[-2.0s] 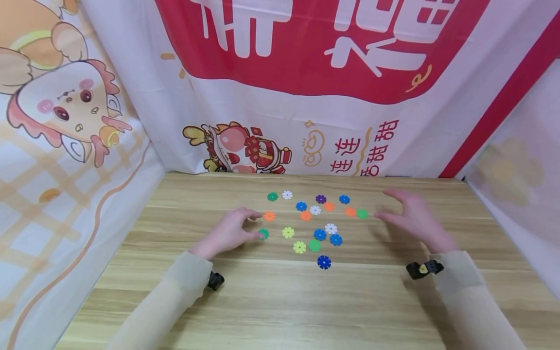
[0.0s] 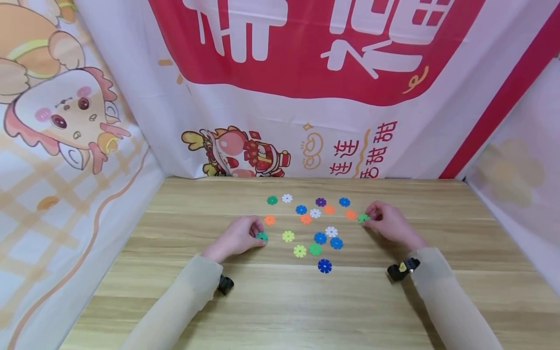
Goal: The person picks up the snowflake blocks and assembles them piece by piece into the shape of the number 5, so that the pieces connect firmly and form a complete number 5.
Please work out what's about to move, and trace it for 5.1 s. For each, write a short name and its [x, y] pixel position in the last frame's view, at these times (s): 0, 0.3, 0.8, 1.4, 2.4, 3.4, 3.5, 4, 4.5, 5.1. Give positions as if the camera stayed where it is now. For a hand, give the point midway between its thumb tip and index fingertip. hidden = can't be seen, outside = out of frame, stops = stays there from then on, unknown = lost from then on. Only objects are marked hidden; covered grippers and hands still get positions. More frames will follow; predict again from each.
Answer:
dark green snowflake block: [263, 236] [271, 233] [300, 220] [316, 224] [314, 227] [312, 232] [312, 233] [324, 228] [324, 230] [321, 234]
light green snowflake block: [362, 219] [360, 219] [347, 215] [334, 219] [325, 226] [323, 233] [322, 234] [335, 228] [335, 230] [332, 233]
left hand: [261, 237] [270, 234] [298, 222] [310, 226] [307, 229] [307, 234] [308, 234] [281, 222] [266, 217] [266, 218]
right hand: [360, 217] [358, 215] [344, 212] [332, 214] [325, 222] [317, 230] [316, 232] [327, 228] stops

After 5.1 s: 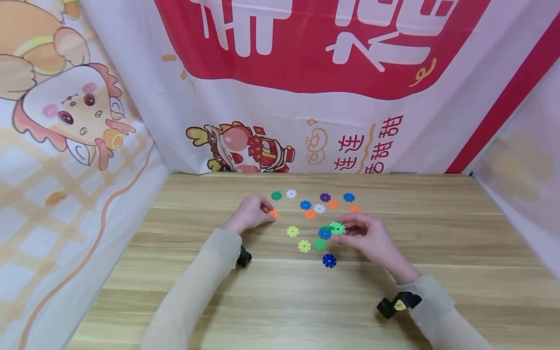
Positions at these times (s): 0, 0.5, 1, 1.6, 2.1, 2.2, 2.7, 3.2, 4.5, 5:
orange snowflake block: [275, 214] [276, 214] [291, 220] [306, 225] [309, 228] [309, 228] [311, 232] [313, 234] [321, 229] [323, 230]
left hand: [271, 214] [273, 212] [287, 217] [301, 221] [304, 223] [304, 223] [306, 227] [308, 229] [290, 229] [290, 229]
right hand: [331, 228] [331, 227] [330, 227] [327, 226] [324, 229] [323, 229] [321, 232] [321, 235] [332, 229] [334, 230]

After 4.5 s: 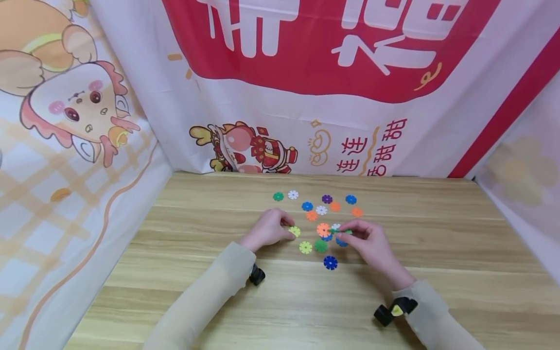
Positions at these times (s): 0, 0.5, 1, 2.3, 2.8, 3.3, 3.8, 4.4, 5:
dark green snowflake block: [335, 231] [336, 232] [338, 233] [335, 234] [335, 235] [336, 236] [338, 237] [340, 243] [339, 243]
light green snowflake block: [347, 231] [349, 233] [351, 233] [347, 235] [347, 236] [347, 235] [348, 240] [351, 243] [349, 245]
orange snowflake block: [324, 230] [326, 231] [327, 232] [323, 233] [325, 235] [326, 237] [327, 238] [329, 244] [328, 244]
yellow snowflake block: [294, 231] [295, 230] [295, 230] [310, 233] [311, 234] [314, 236] [316, 237] [320, 242] [318, 242]
left hand: [292, 230] [292, 230] [292, 230] [304, 233] [305, 234] [310, 237] [310, 239] [314, 243] [313, 243]
right hand: [334, 230] [336, 232] [337, 232] [334, 234] [334, 235] [329, 234] [325, 238] [326, 242] [324, 243]

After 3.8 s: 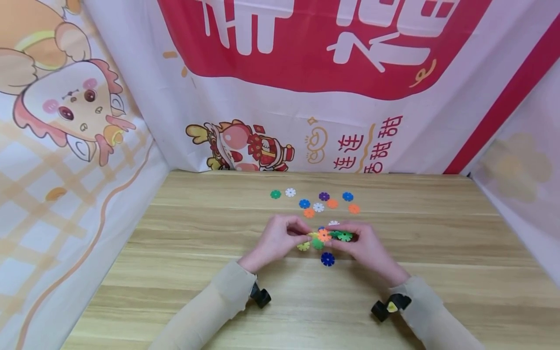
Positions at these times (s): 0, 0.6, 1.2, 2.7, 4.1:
yellow snowflake block: [303, 246] [303, 246] [303, 246] [303, 245] [302, 228]
left hand: [307, 236] [311, 240] [310, 241] [301, 245] [299, 224]

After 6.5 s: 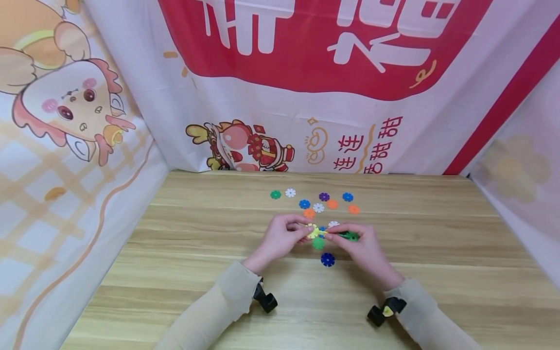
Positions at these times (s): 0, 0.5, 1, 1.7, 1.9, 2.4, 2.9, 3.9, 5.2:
dark green snowflake block: [342, 234] [342, 235] [341, 233] [342, 231] [345, 230] [351, 230] [351, 230] [353, 231] [354, 227]
light green snowflake block: [352, 236] [350, 237] [349, 235] [350, 234] [352, 233] [358, 234] [357, 233] [360, 234] [361, 230]
orange snowflake block: [333, 236] hidden hidden hidden hidden hidden hidden hidden [344, 223]
yellow snowflake block: [322, 232] [322, 233] [321, 230] [322, 228] [324, 227] [329, 225] [329, 225] [331, 227] [333, 220]
yellow snowflake block: [312, 231] [313, 232] [312, 229] [313, 227] [314, 225] [318, 223] [318, 223] [320, 224] [323, 218]
dark green snowflake block: [275, 194] [275, 194] [275, 194] [275, 194] [275, 194] [275, 194] [275, 194] [277, 194] [313, 224]
left hand: [308, 226] [310, 227] [308, 224] [308, 219] [300, 210] [275, 190] [274, 188] [274, 193] [306, 226]
right hand: [323, 232] [321, 232] [320, 230] [321, 229] [323, 228] [329, 227] [328, 226] [331, 228] [332, 220]

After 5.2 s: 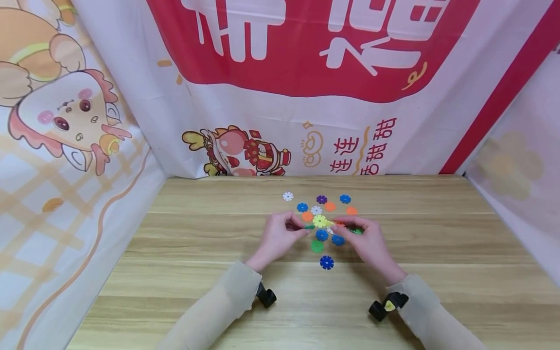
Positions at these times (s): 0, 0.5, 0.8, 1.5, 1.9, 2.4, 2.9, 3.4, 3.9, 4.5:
dark green snowflake block: [351, 228] [343, 242] [339, 250] [337, 251] [335, 253] [334, 256] [330, 260] [329, 261] [335, 257] [339, 258]
light green snowflake block: [358, 231] [348, 256] [346, 257] [342, 260] [340, 263] [336, 267] [332, 271] [330, 273] [336, 268] [340, 269]
orange snowflake block: [340, 225] [335, 237] [333, 241] [330, 243] [330, 243] [329, 247] [327, 248] [326, 250] [333, 246] [336, 246]
yellow snowflake block: [330, 223] [328, 229] [328, 230] [327, 233] [327, 233] [327, 235] [325, 237] [324, 238] [332, 234] [334, 235]
yellow snowflake block: [320, 221] [320, 223] [322, 222] [321, 224] [321, 225] [322, 225] [321, 227] [321, 227] [329, 224] [332, 225]
dark green snowflake block: [309, 227] [311, 227] [312, 226] [312, 226] [312, 227] [314, 227] [314, 229] [314, 230] [319, 226] [322, 225]
left hand: [303, 229] [306, 230] [306, 228] [306, 228] [307, 228] [308, 230] [309, 231] [309, 231] [305, 221] [291, 191]

